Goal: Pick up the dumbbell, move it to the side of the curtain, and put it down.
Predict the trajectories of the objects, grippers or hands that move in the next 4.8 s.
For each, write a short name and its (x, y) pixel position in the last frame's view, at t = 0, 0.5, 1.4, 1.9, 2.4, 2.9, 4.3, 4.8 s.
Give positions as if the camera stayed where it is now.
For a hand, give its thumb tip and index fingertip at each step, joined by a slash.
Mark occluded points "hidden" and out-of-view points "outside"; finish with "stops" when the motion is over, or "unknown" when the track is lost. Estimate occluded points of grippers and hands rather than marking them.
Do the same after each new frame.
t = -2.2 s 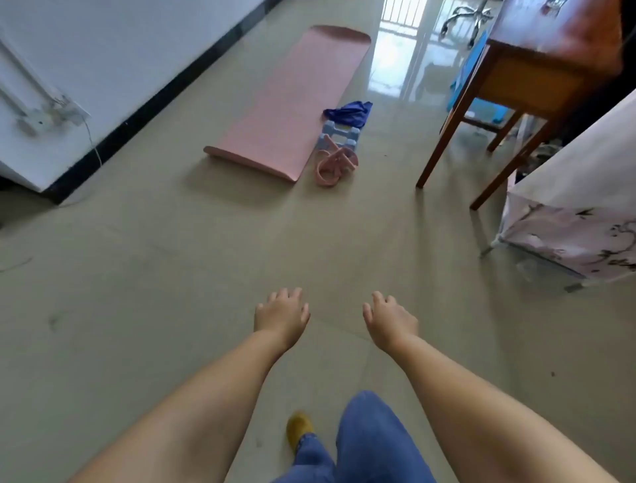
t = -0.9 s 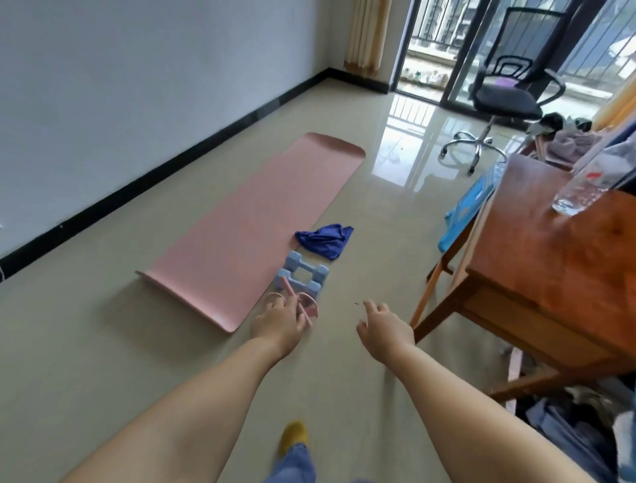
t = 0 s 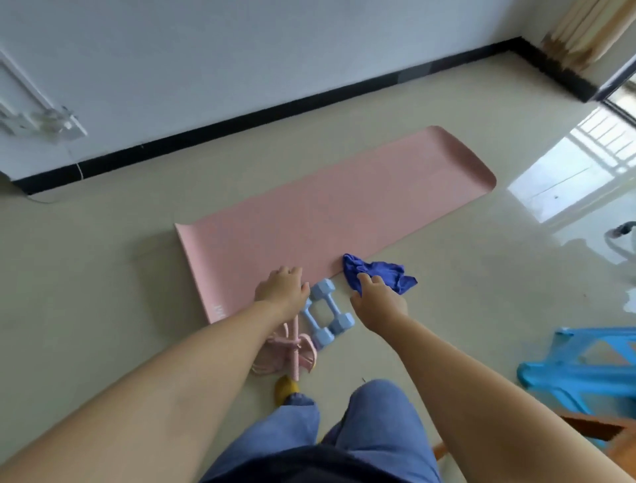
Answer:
light blue dumbbell: (312, 323) (312, 323) (311, 322) (326, 309) (351, 262) (403, 232) (618, 119) (631, 63)
light blue dumbbell: (332, 305) (332, 305) (333, 306) (349, 287) (402, 232) (493, 227) outside outside
left hand: (305, 281)/(297, 273) (338, 259)/(329, 263) (309, 313)/(311, 314) (324, 301)/(325, 302) (348, 251)/(351, 251) (413, 220)/(411, 222) (631, 117)/(632, 117) outside
right hand: (363, 295)/(361, 284) (392, 248)/(384, 251) (324, 302)/(326, 303) (339, 286)/(341, 286) (384, 230)/(392, 230) (474, 218)/(479, 219) outside outside

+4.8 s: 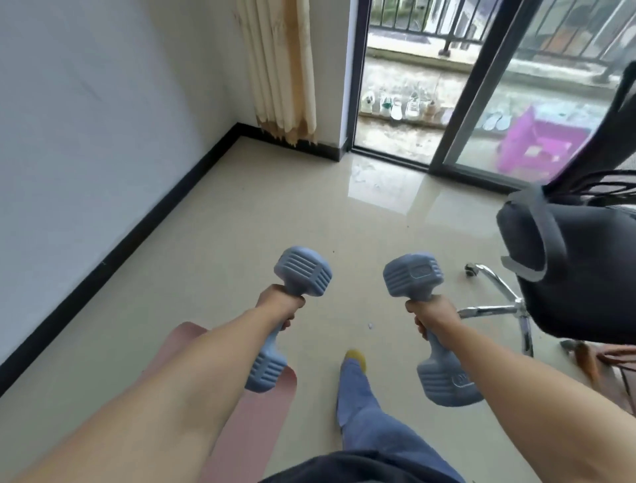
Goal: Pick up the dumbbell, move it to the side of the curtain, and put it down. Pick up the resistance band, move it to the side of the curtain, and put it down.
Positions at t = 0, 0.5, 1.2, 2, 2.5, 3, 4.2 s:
light blue dumbbell: (282, 318) (250, 177) (282, 121) (309, 177) (313, 176) stops
light blue dumbbell: (432, 330) (357, 149) (337, 102) (329, 168) stops
left hand: (298, 302)/(297, 305) (259, 151)/(258, 149) (291, 99)/(290, 97) (314, 165)/(314, 164) (318, 163)/(313, 165) (318, 105)/(319, 102) (246, 65)/(230, 61)
right hand: (411, 311)/(413, 314) (347, 143)/(347, 144) (332, 99)/(332, 98) (327, 166)/(327, 164) (327, 164)/(329, 165) (328, 109)/(334, 106) (263, 55)/(252, 50)

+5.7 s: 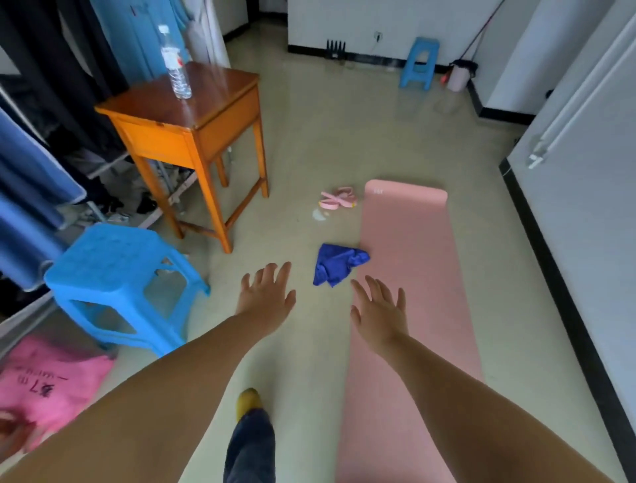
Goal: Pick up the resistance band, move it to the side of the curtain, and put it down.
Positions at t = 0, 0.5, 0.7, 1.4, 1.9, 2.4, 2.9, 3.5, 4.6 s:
pink resistance band: (338, 199) (338, 199) (338, 199) (338, 199) (338, 199) (340, 201) (340, 201) (354, 156) (386, 107)
left hand: (292, 287)/(286, 258) (277, 172)/(275, 156) (294, 145)/(293, 133) (311, 108)/(310, 107) (329, 148)/(328, 152) (329, 201)/(324, 197) (328, 205)/(322, 200) (337, 154)/(336, 153) (377, 99)/(383, 99)
right hand: (354, 303)/(354, 276) (306, 200)/(310, 186) (325, 162)/(329, 151) (337, 126)/(343, 126) (351, 154)/(356, 157) (340, 207)/(346, 204) (343, 204)/(343, 205) (355, 161)/(355, 163) (370, 114)/(371, 115)

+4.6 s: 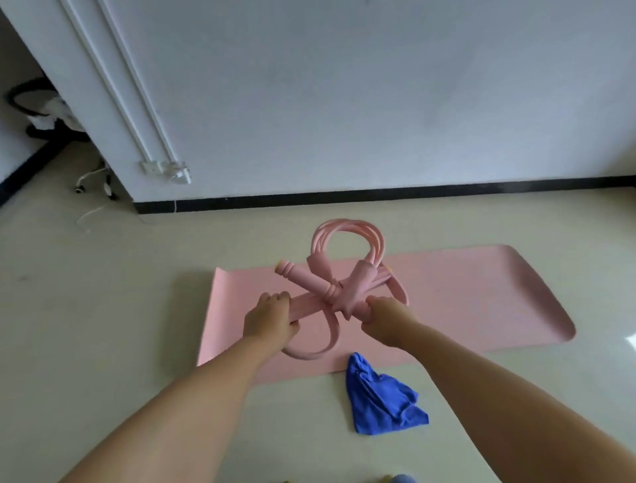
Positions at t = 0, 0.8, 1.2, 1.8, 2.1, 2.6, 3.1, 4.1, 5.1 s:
pink resistance band: (343, 289) outside outside outside outside outside outside outside outside
left hand: (292, 315)/(286, 305) outside outside outside outside outside outside outside outside
right hand: (369, 319)/(369, 317) outside outside outside outside outside outside outside outside

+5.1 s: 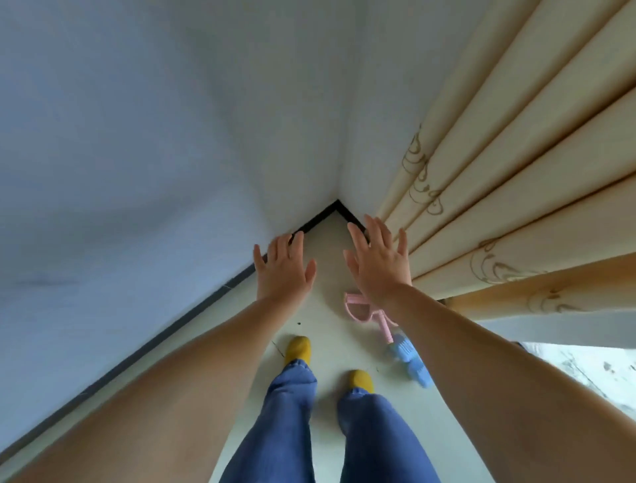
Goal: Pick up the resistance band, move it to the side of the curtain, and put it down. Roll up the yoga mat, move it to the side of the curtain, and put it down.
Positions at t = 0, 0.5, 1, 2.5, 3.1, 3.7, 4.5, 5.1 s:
left hand: (310, 257)/(297, 229) outside outside outside outside outside outside outside
right hand: (348, 248)/(353, 219) (235, 416)/(209, 381) outside outside outside outside outside outside

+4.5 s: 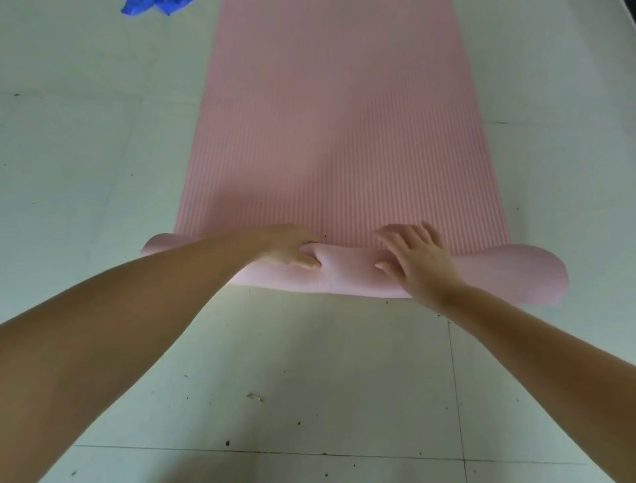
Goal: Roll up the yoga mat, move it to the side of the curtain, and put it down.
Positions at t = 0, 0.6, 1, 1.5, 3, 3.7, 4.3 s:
pink yoga mat: (343, 189) (353, 188) (347, 187) (356, 164) (353, 66) (336, 50) (336, 23)
left hand: (321, 265)/(316, 259) (324, 237)/(295, 231) (310, 287)/(322, 230) (297, 259)/(308, 203) (326, 153)/(332, 113) (315, 134)/(322, 97) (319, 87)/(319, 82)
right hand: (379, 259)/(376, 232) (355, 239)/(377, 247) (371, 249)/(376, 217) (382, 222)/(372, 205) (381, 168)/(370, 120) (381, 173)/(361, 118) (381, 94)/(351, 83)

